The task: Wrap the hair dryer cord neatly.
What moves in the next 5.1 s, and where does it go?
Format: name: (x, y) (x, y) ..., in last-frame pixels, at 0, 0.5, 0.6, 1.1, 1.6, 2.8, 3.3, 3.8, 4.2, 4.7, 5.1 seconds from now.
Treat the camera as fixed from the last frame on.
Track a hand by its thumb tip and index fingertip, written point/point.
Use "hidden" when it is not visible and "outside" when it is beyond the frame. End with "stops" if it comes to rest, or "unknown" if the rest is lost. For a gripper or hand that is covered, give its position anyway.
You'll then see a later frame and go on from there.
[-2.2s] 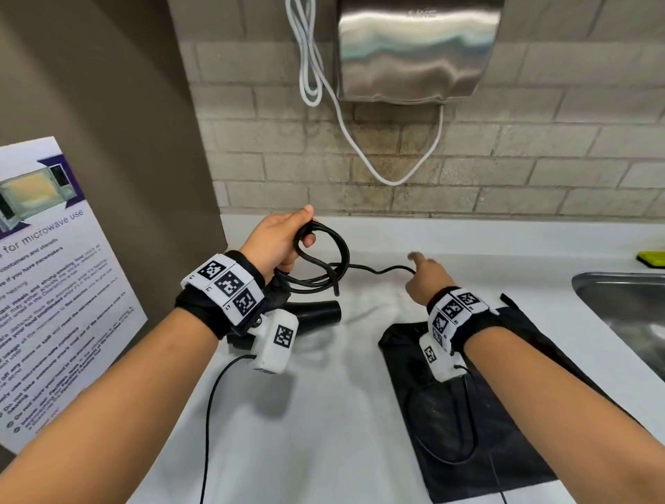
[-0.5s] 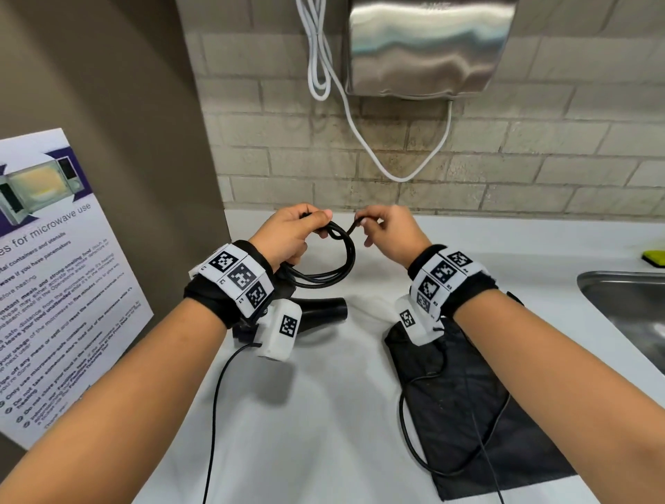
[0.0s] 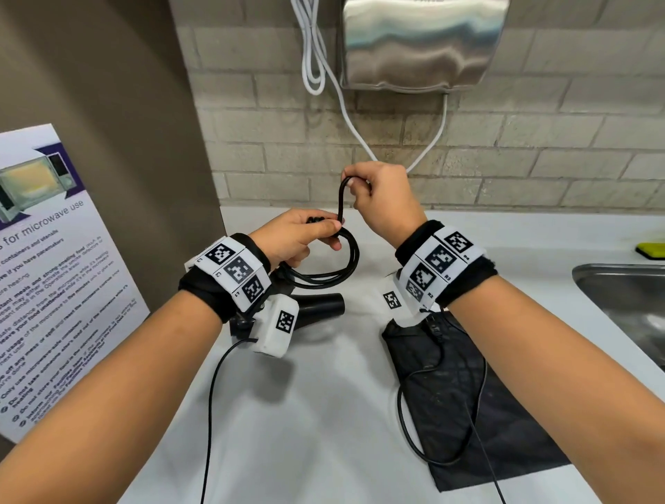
black hair dryer with cord: (295, 281) (290, 270) (291, 271) (295, 272) (294, 267) (315, 277) (310, 269) (308, 269) (307, 269) (306, 264) (304, 261)
left hand: (336, 221)/(345, 222) (323, 202)/(334, 199) (321, 200)/(330, 195) (314, 191)/(323, 203) (319, 198)/(322, 200) (341, 207)/(346, 217) (326, 194)/(331, 210) (327, 194)/(329, 212) (330, 194)/(334, 207) (326, 190)/(330, 204) (321, 187)/(331, 199)
right hand: (356, 175)/(339, 174) (358, 183)/(352, 192) (350, 192)/(355, 214) (325, 232)/(324, 241) (363, 245)/(355, 248) (442, 327)/(444, 328) (390, 259)/(375, 257) (356, 250)/(366, 247) (351, 223)/(359, 221) (335, 230)/(347, 221) (341, 238)/(340, 229)

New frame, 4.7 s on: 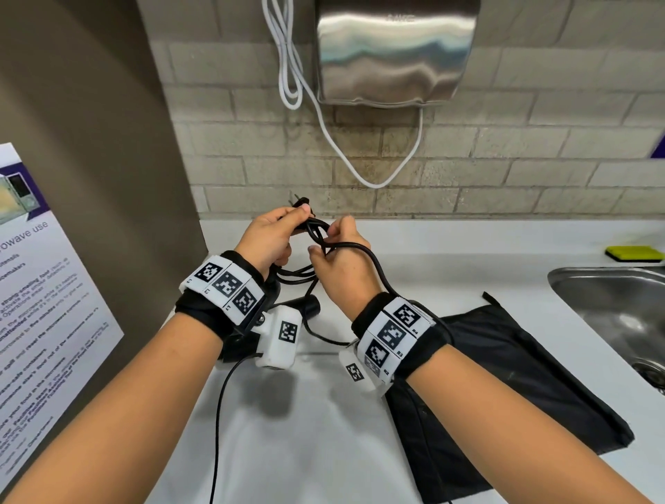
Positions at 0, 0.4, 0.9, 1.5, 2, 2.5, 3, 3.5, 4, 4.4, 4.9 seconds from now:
black hair dryer with cord: (286, 281) (284, 277) (270, 273) (278, 277) (279, 280) (278, 275) (278, 275) (276, 276) (279, 277) (279, 280) (280, 285)
left hand: (304, 205)/(309, 219) (299, 202)/(310, 214) (290, 193)/(300, 208) (304, 210)/(313, 214) (313, 230)/(316, 223) (296, 207)/(297, 225) (289, 203)/(291, 222) (288, 205)/(287, 228) (292, 206)/(283, 228) (293, 206)/(287, 232) (293, 207)/(293, 236)
right hand: (314, 244)/(327, 236) (322, 252)/(319, 243) (295, 265)/(288, 254) (327, 224)/(312, 227) (321, 234)/(317, 229) (419, 248)/(414, 244) (412, 296)/(418, 294) (355, 235)/(344, 241) (423, 276)/(429, 244) (333, 253)/(322, 261) (399, 282)/(400, 251)

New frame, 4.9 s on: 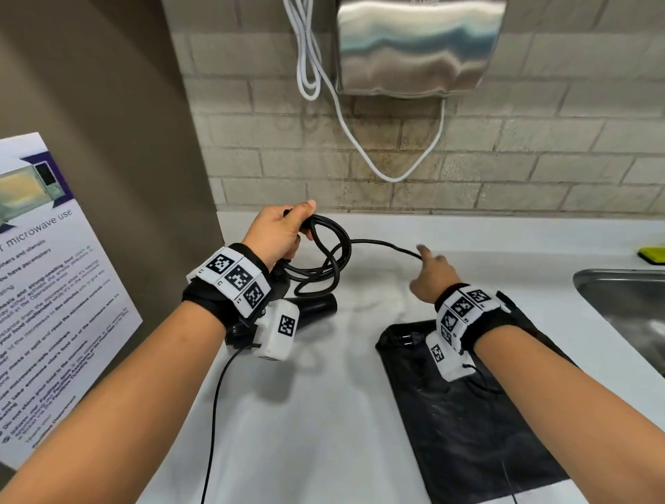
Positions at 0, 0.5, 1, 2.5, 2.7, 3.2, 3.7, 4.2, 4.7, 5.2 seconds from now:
black hair dryer with cord: (293, 277) (290, 273) (294, 275) (297, 285) (299, 283) (303, 275) (302, 276) (311, 274) (307, 274) (305, 271)
left hand: (308, 200)/(308, 229) (303, 200)/(300, 225) (318, 205)/(313, 226) (338, 232)/(350, 235) (340, 228)/(351, 226) (326, 204)/(336, 206) (336, 212)/(338, 211) (340, 208)/(344, 210) (333, 205)/(339, 210) (324, 197)/(327, 212)
right hand: (414, 279)/(416, 247) (406, 245)/(401, 250) (350, 250)/(342, 259) (357, 192)/(349, 197) (356, 192)/(350, 200) (345, 242)/(340, 256) (347, 260)/(339, 257) (403, 282)/(391, 267) (426, 340)/(424, 334) (409, 259)/(412, 257)

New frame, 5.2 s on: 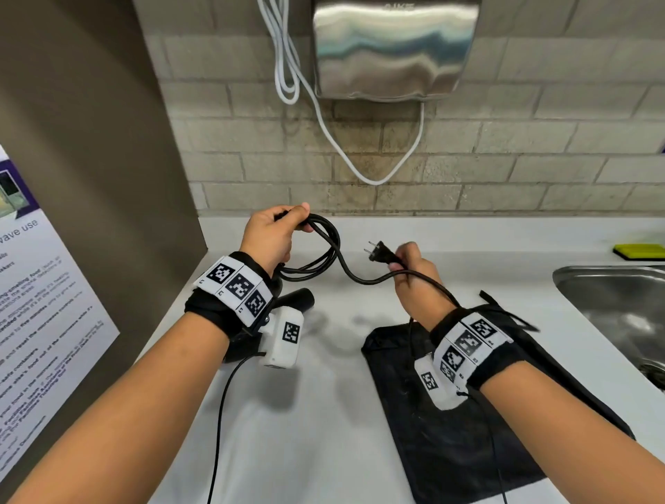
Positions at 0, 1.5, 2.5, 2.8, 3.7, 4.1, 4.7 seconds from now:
black hair dryer with cord: (286, 277) (284, 273) (286, 270) (286, 272) (272, 262) stops
left hand: (304, 202)/(307, 217) (298, 200)/(301, 218) (312, 209)/(317, 219) (318, 222)/(323, 211) (285, 200)/(291, 201) (293, 202)/(300, 204) (282, 202)/(290, 206)
right hand: (391, 262)/(394, 261) (320, 236)/(319, 231) (318, 199)/(312, 197) (316, 209)/(302, 213) (447, 304)/(441, 297) (349, 244)/(334, 218) (456, 286)/(450, 287)

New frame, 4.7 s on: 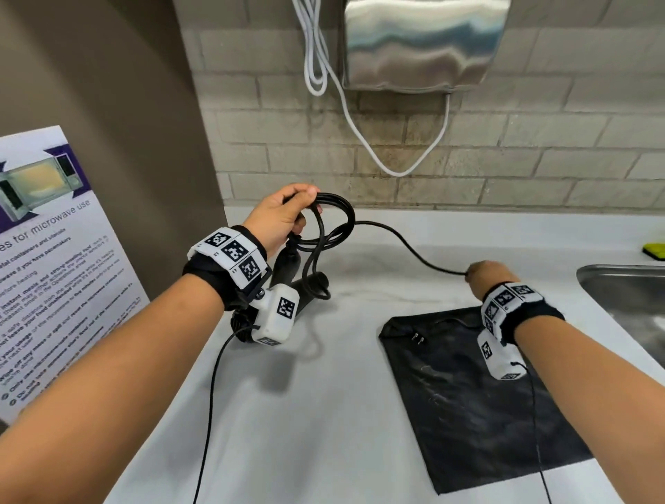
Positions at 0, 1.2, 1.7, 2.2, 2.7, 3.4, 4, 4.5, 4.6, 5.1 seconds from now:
black hair dryer with cord: (296, 249) (296, 256) (296, 269) (298, 266) (303, 269) (305, 262) (302, 257) (312, 262) stops
left hand: (311, 189)/(318, 193) (313, 186)/(317, 198) (326, 208)/(328, 214) (333, 204)/(331, 210) (350, 225)/(360, 222) (333, 192)/(338, 198) (326, 191)/(328, 192) (336, 195)/(339, 197) (337, 196)/(340, 200) (334, 192)/(337, 199)
right hand: (477, 278)/(470, 280) (395, 250)/(386, 216) (383, 222)/(361, 211) (353, 200)/(353, 206) (344, 176)/(344, 180) (348, 220)/(348, 226) (360, 251)/(349, 226) (433, 336)/(413, 329) (431, 341)/(403, 325) (435, 332)/(420, 327)

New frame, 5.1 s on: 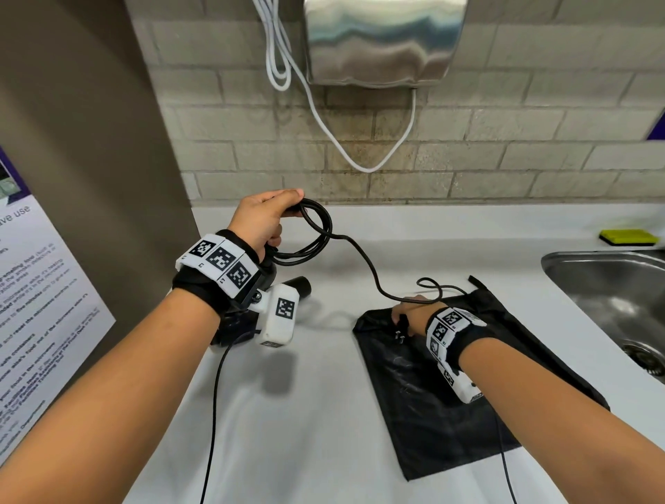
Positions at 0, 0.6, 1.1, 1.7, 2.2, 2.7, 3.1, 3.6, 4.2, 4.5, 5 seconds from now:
black hair dryer with cord: (277, 262) (283, 263) (293, 258) (290, 255) (285, 253) (289, 260) (289, 260) (288, 259) (280, 258) (291, 265) (294, 263)
left hand: (299, 190)/(303, 197) (299, 189)/(310, 196) (311, 199)/(321, 207) (304, 188)/(309, 201) (298, 184)/(302, 199) (312, 204)/(318, 207) (319, 208)/(321, 209) (315, 199)/(322, 206) (289, 192)/(290, 208) (309, 203)/(312, 213) (311, 202)/(316, 207)
right hand: (409, 326)/(395, 322) (339, 243)/(335, 231) (327, 210)/(342, 205) (324, 241)/(325, 206) (317, 255)/(325, 208) (325, 200)/(320, 213) (320, 201)/(315, 197) (322, 192)/(321, 194) (423, 271)/(422, 272) (418, 297)/(419, 295) (374, 229)/(362, 235)

